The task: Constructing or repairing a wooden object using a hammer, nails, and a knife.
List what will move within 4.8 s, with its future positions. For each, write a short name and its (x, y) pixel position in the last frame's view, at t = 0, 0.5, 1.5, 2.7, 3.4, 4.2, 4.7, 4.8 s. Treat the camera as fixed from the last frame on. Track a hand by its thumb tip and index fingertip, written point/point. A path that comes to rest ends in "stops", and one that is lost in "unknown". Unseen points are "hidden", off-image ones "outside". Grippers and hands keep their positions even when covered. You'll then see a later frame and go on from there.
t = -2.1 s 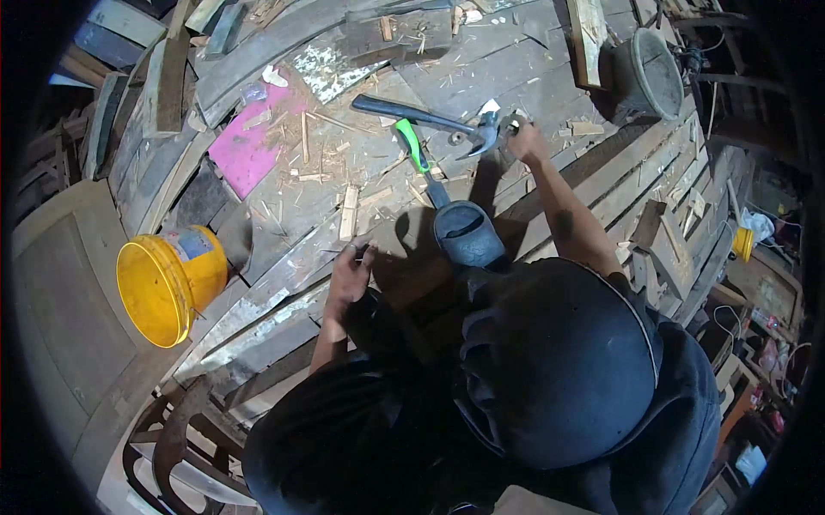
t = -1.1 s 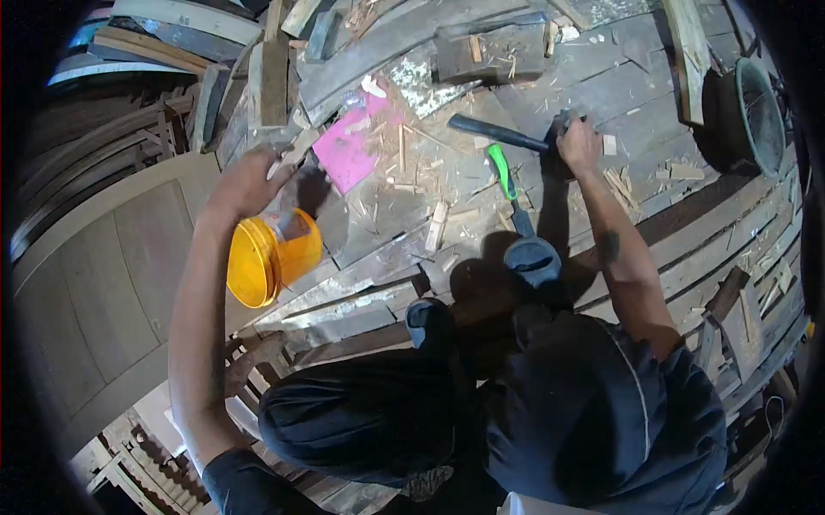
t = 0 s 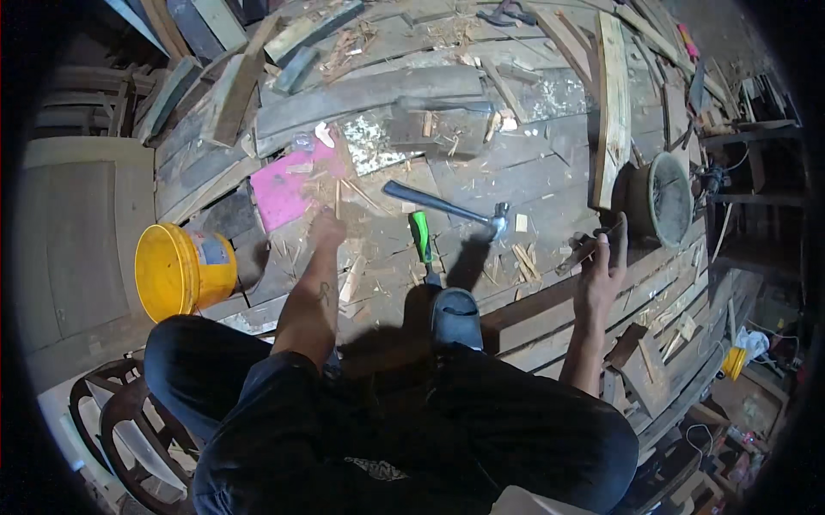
dark-bladed knife: (580, 254) hidden (257, 160) (312, 51) (297, 73) (275, 135) (272, 168) (279, 165)
short wooden stick: (338, 200) (347, 57) (263, 110) (327, 114) (279, 137) (248, 153) (263, 138) (266, 137)
left hand: (339, 221)/(335, 216) (375, 93)/(392, 89) (269, 161)/(278, 130) (323, 171)/(325, 136) (284, 172)/(303, 194) (256, 183)/(271, 192) (273, 168)/(287, 165) (277, 168)/(293, 159)

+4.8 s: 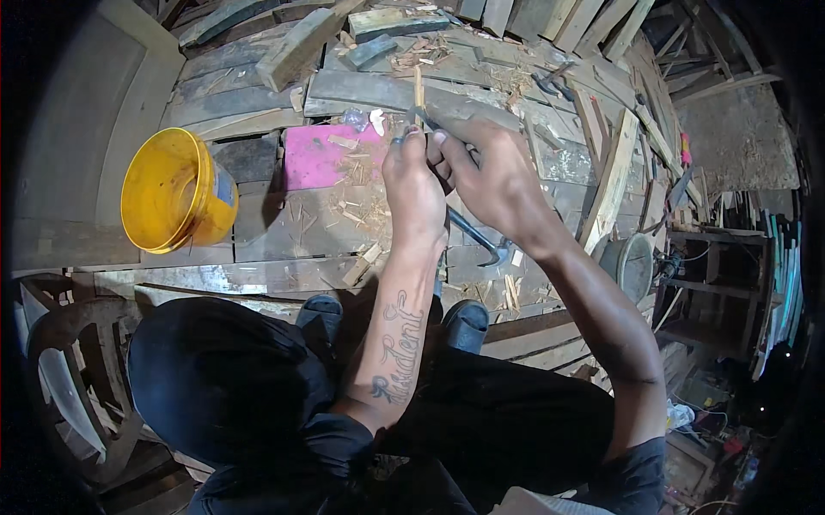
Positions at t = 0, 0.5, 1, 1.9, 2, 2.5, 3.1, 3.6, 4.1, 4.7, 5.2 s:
dark-bladed knife: (438, 129) (440, 130) (475, 107) (425, 128) (425, 128) (437, 122) (457, 104) (462, 98) (448, 115) (499, 90) (435, 126)
short wooden stick: (418, 98) (423, 109) (424, 90) (413, 94) (413, 94) (420, 103) (435, 101) (443, 105) (430, 97) (481, 121) (419, 99)
left hand: (417, 129)/(438, 129) (423, 138)/(442, 147) (414, 122)/(426, 126) (406, 125)/(432, 125) (406, 126)/(432, 127) (411, 130)/(438, 146) (424, 125)/(439, 135) (429, 127)/(450, 133) (414, 120)/(437, 130) (468, 148)/(481, 149) (407, 124)/(425, 125)
right hand: (452, 137)/(443, 131) (452, 136)/(444, 124) (481, 112)/(471, 94) (436, 143)/(435, 126) (437, 139)/(435, 121) (444, 132)/(435, 122) (460, 115)/(457, 95) (463, 102)/(460, 87) (455, 126)/(452, 113) (489, 93)/(493, 79) (444, 137)/(437, 122)

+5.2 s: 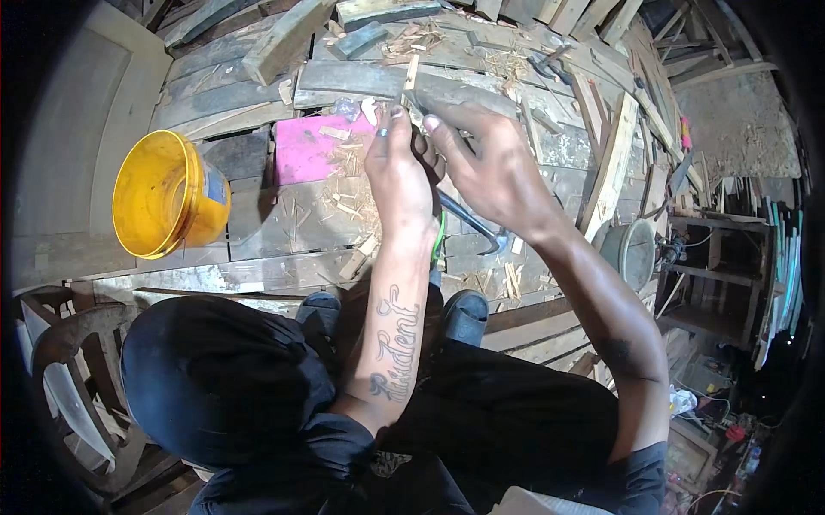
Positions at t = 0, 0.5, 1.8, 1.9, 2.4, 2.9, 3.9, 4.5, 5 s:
dark-bladed knife: (425, 113) (493, 62) (502, 54) (508, 45) (414, 121) (503, 74) (448, 102) (430, 121) (510, 104)
short wooden stick: (409, 85) (474, 103) (480, 109) (451, 95) (401, 92) (513, 114) (423, 103) (411, 104) (414, 110)
left hand: (397, 113)/(416, 113) (466, 131)/(479, 149) (462, 130)/(481, 140) (443, 118)/(460, 120) (390, 118)/(409, 110) (498, 140)/(508, 120) (413, 121)/(433, 141) (410, 123)/(432, 123) (430, 127)/(430, 105)
right hand: (436, 124)/(428, 109) (487, 71)/(486, 54) (489, 53)/(492, 44) (500, 46)/(501, 33) (431, 133)/(424, 133) (502, 80)/(496, 69) (448, 110)/(451, 97) (440, 129)/(432, 120) (492, 104)/(499, 87)

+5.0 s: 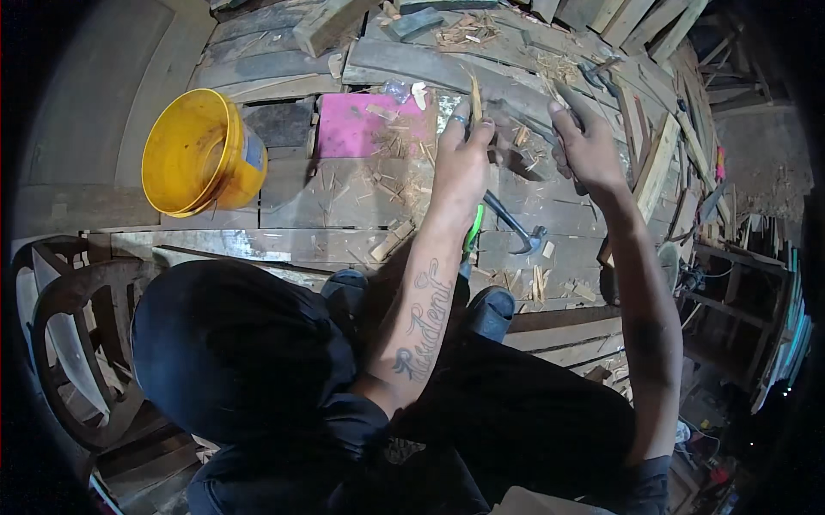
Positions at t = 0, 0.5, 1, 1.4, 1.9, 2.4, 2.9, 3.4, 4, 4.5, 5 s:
dark-bladed knife: (567, 109) (559, 114) (528, 165) (492, 166) (493, 189) (488, 187) (479, 181) (491, 180) (727, 156) (610, 189) (664, 159)
short wooden stick: (476, 100) (526, 123) hidden hidden hidden hidden hidden hidden hidden hidden hidden
long thin wooden strip: (268, 84) (268, 84) (268, 84) (268, 84) (268, 84) (268, 84) (269, 80) outside (749, 133) (620, 75) (528, 67)
left hand: (490, 120)/(491, 99) (508, 134)/(520, 138) (473, 158)/(472, 160) (353, 130)/(348, 127) (329, 121)/(306, 92) (316, 109)/(300, 73) (323, 76)/(321, 71) outside (597, 143)/(603, 130) (597, 113)/(602, 129) (525, 85)/(534, 94)
right hand: (552, 106)/(557, 91) (522, 111)/(532, 124) (514, 171)/(521, 173) (469, 186)/(484, 168) (469, 204)/(493, 178) (479, 198)/(484, 195) (468, 196)/(470, 195) (475, 189)/(485, 180) (713, 112)/(687, 133) (576, 189)/(581, 197) (636, 175)/(635, 186)

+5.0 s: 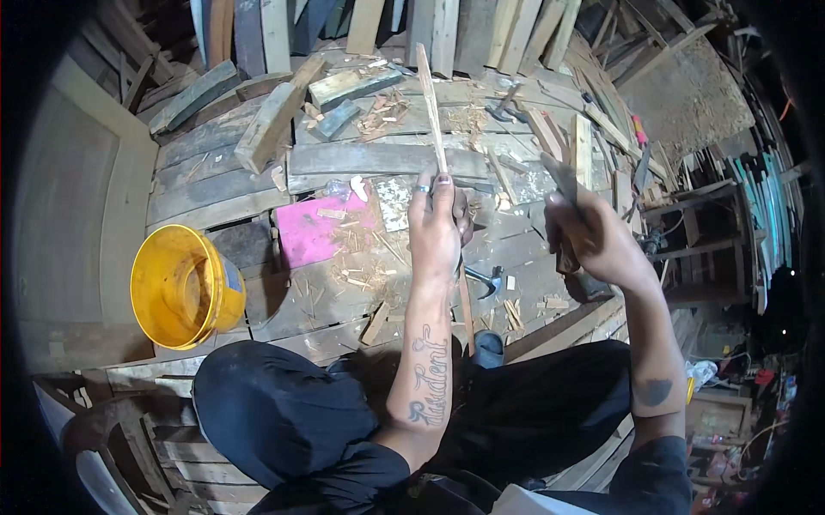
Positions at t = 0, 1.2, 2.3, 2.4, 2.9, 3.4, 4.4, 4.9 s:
dark-bladed knife: (565, 191) (537, 156) (596, 123) (576, 139) (590, 138) (533, 163) (520, 165) (505, 168)
long thin wooden strip: (446, 187) (524, 213) (560, 231) (531, 225) (566, 234) (516, 224) (502, 222) (501, 223)
left hand: (445, 176)/(453, 179) (514, 208)/(530, 192) (554, 226)/(562, 224) (534, 214)/(539, 202) (559, 230)/(562, 214) (507, 208)/(522, 201) (494, 199)/(508, 189) (499, 205)/(492, 173)
right hand: (546, 215)/(550, 219) (538, 167)/(537, 147) (583, 126)/(584, 112) (572, 146)/(571, 131) (578, 135)/(575, 132) (537, 176)/(531, 158) (528, 176)/(522, 153) (517, 180)/(510, 153)

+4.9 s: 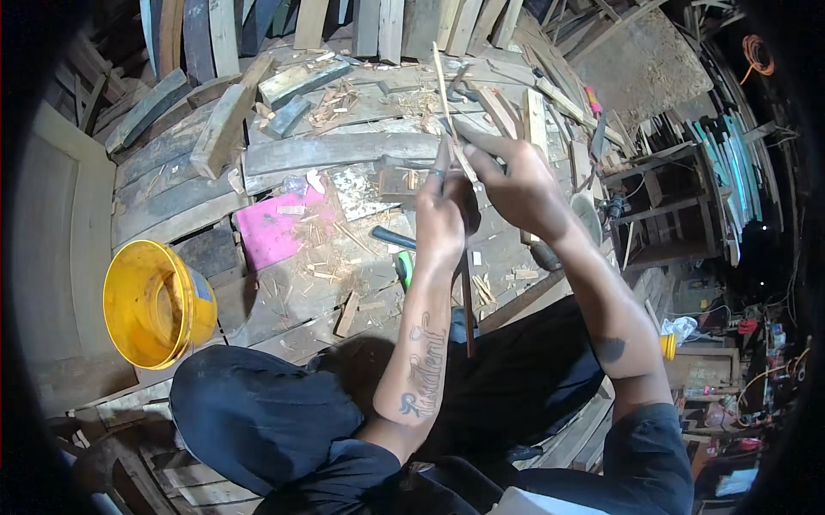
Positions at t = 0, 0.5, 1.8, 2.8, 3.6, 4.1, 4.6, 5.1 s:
dark-bladed knife: (462, 139) (483, 102) (520, 93) (519, 102) (477, 135) (468, 129) (551, 73) (473, 136)
long thin wooden strip: (462, 191) (472, 190) (475, 193) (489, 203) (472, 197) (471, 200) (509, 202) (467, 196)
left hand: (458, 178)/(450, 148) (474, 178)/(490, 183) (478, 184)/(473, 156) (497, 193)/(504, 191) (475, 185)/(461, 151) (461, 179)/(467, 157) (519, 190)/(510, 163) (463, 187)/(457, 158)
right hand: (474, 149)/(465, 125) (488, 110)/(483, 91) (524, 106)/(517, 85) (522, 110)/(517, 90) (494, 149)/(478, 126) (479, 140)/(472, 120) (550, 79)/(547, 68) (485, 148)/(474, 126)

